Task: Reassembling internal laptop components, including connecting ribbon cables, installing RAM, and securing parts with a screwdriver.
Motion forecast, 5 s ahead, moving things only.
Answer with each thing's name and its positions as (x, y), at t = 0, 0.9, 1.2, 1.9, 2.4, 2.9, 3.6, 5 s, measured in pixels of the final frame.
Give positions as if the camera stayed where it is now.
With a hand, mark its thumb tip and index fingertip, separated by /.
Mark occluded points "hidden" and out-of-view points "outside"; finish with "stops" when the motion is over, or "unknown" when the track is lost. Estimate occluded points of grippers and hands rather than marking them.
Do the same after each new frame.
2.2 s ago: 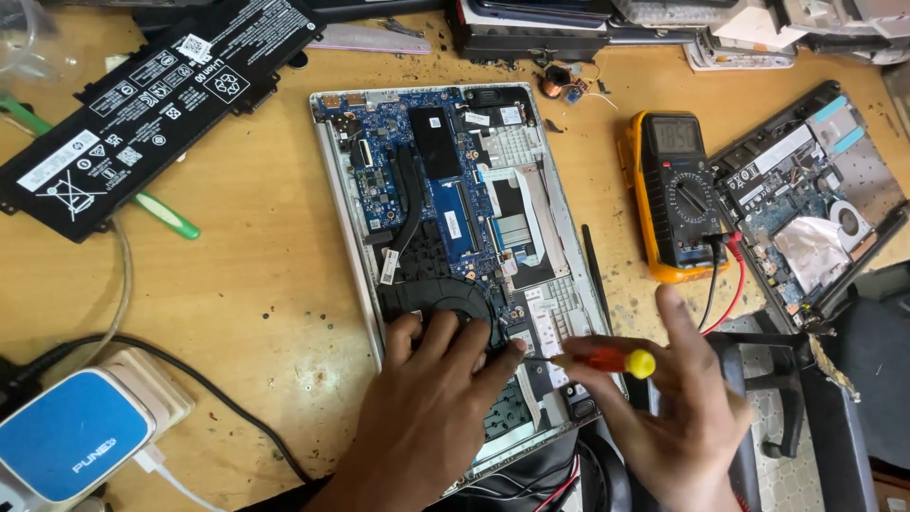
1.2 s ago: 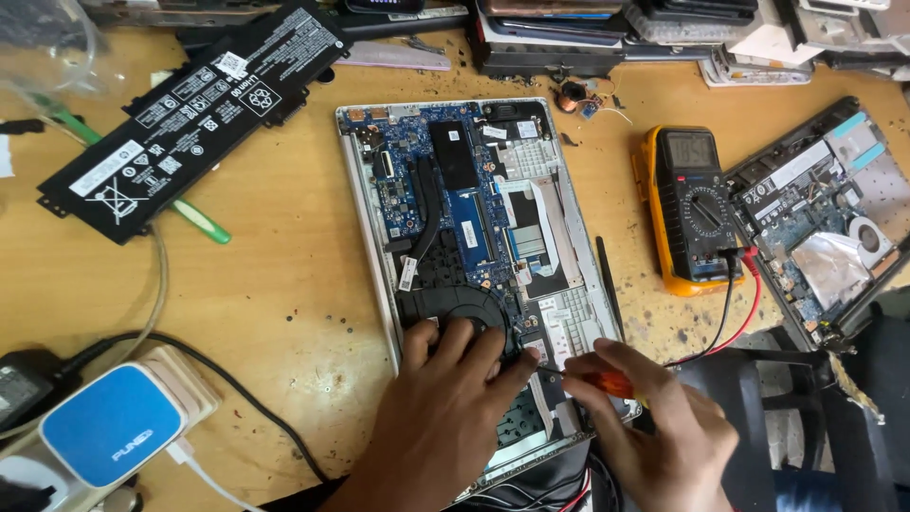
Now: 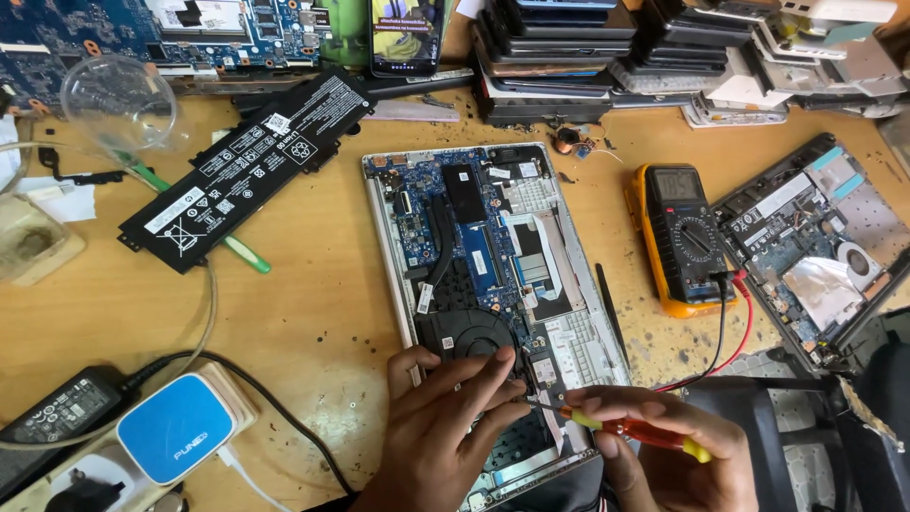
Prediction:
red and yellow screwdriver: (623, 427) (628, 258) (518, 117) (501, 118) (501, 126) (497, 115) (506, 111) (501, 101)
left hand: (531, 401)/(509, 350) (518, 406)/(497, 336) (521, 397)/(506, 345) (514, 391)/(505, 347) (511, 390)/(500, 342) (511, 382)/(496, 341) (516, 389)/(504, 348) (517, 390)/(506, 348)
right hand: (606, 441)/(648, 406) (601, 263)/(660, 224) (518, 130)/(521, 88) (501, 133)/(496, 97) (508, 155)/(487, 109) (488, 128)/(486, 77) (496, 117)/(486, 68) (493, 117)/(482, 57)

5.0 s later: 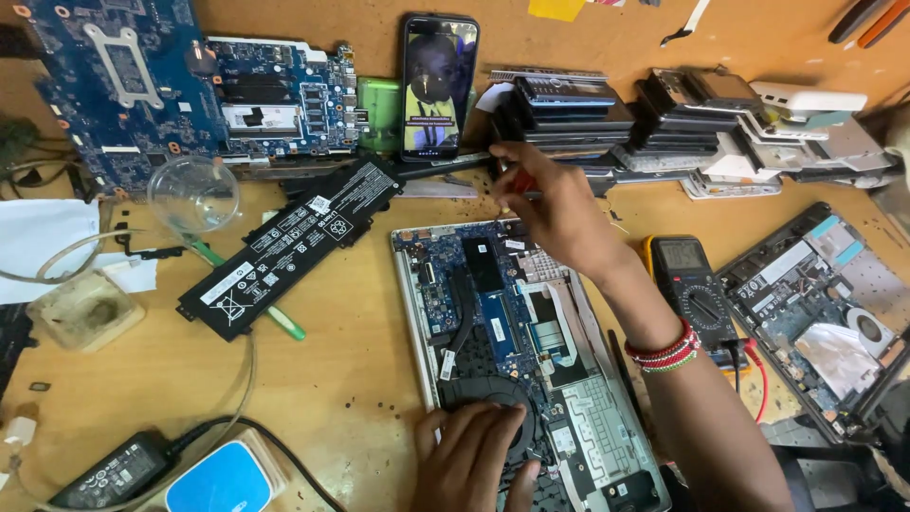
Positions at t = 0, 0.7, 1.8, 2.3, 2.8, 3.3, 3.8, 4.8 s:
right hand: (507, 198)/(497, 149) (524, 207)/(498, 197) (520, 207)/(514, 187) (511, 207)/(512, 175) (511, 204)/(519, 179) (508, 202)/(516, 179) stops

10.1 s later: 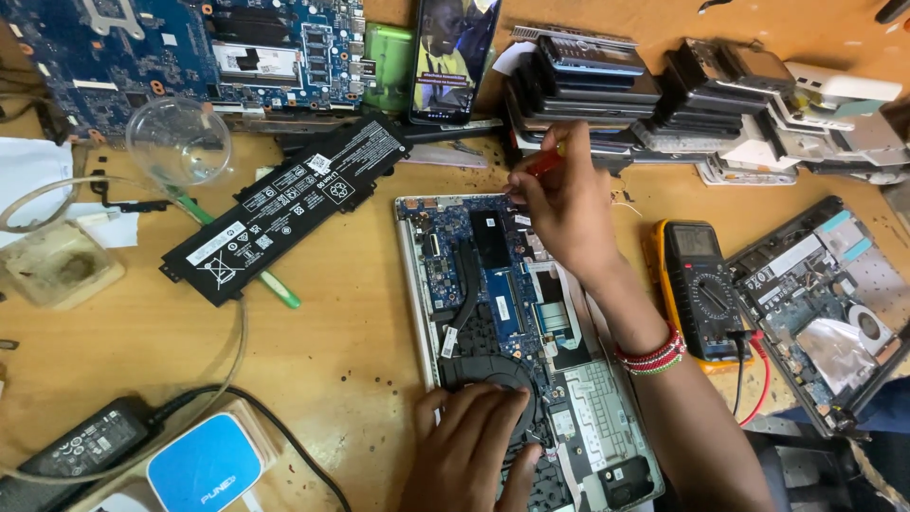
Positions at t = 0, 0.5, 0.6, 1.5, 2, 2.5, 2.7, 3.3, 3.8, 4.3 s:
red and yellow screwdriver: (536, 166) (535, 167) (536, 168) (537, 166) (538, 166) (539, 163) (540, 161) (539, 164) (539, 166) (554, 156)
left hand: (536, 442)/(526, 400) (536, 444)/(525, 400) (536, 443)/(525, 401) (536, 441)/(527, 398) (534, 442)/(525, 399) (537, 441)/(527, 399) (536, 443)/(527, 399) (538, 446)/(527, 401) (450, 405)/(457, 382) (524, 436)/(511, 395)
right hand: (516, 173)/(546, 154) (496, 176)/(544, 153) (494, 175)/(548, 155) (516, 172)/(545, 150) (512, 178)/(562, 106) (522, 174)/(560, 102) (519, 173)/(552, 116) (517, 175)/(548, 131) (505, 179)/(541, 122) (536, 169)/(552, 114)

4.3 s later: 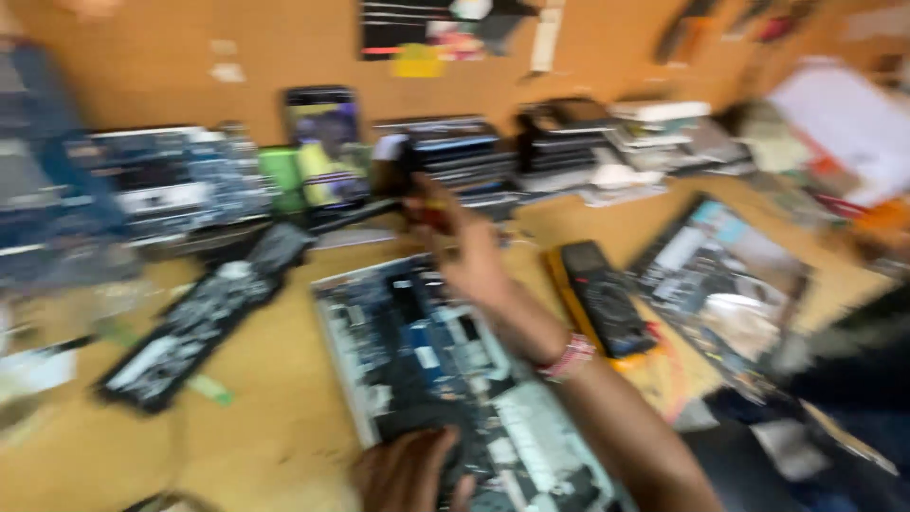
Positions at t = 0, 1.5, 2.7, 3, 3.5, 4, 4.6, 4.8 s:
red and yellow screwdriver: (432, 219) (416, 236) (414, 233) (404, 236) (414, 286) (358, 434) (431, 387) (459, 405)
left hand: (467, 468)/(449, 433) (462, 471)/(449, 435) (462, 473)/(453, 433) (461, 476)/(452, 437) (427, 507)/(438, 491) outside outside (378, 476)/(354, 453)
right hand: (421, 232)/(420, 188) (402, 234)/(434, 246) (411, 237)/(403, 248) (403, 236)/(423, 248) (399, 298)/(400, 302) (360, 449)/(347, 431) (433, 389)/(432, 370) (466, 405)/(465, 382)

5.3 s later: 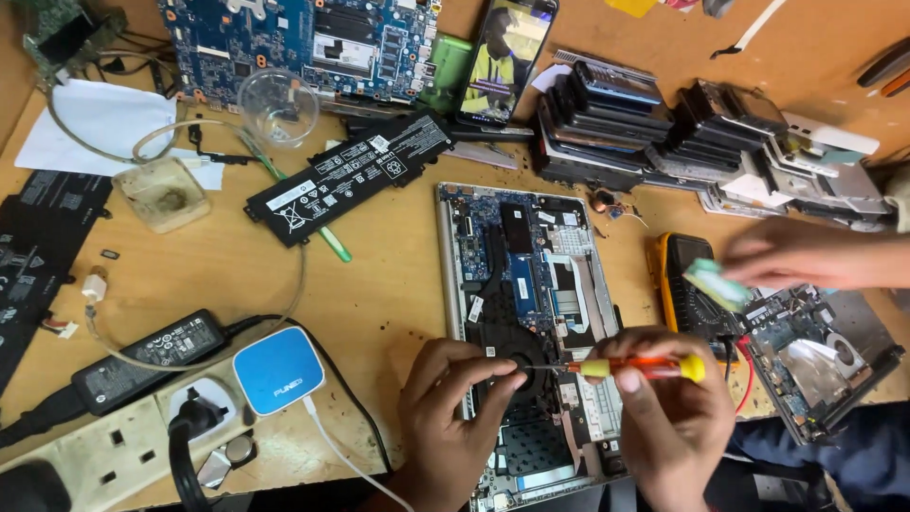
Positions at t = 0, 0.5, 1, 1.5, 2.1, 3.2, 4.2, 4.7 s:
red and yellow screwdriver: (619, 367) (623, 399) (632, 404) (674, 348) (594, 321) (588, 314) (587, 301) (591, 310)
left hand: (521, 372)/(510, 361) (529, 376)/(513, 366) (543, 386)/(529, 365) (540, 380)/(538, 364) (549, 384)/(542, 376) stops
right hand: (625, 376)/(635, 361) (617, 406)/(638, 394) (628, 409)/(646, 397) (660, 356)/(703, 331) (590, 330)/(602, 303) (566, 315)/(587, 306) (567, 317)/(597, 256) (571, 312)/(596, 259)

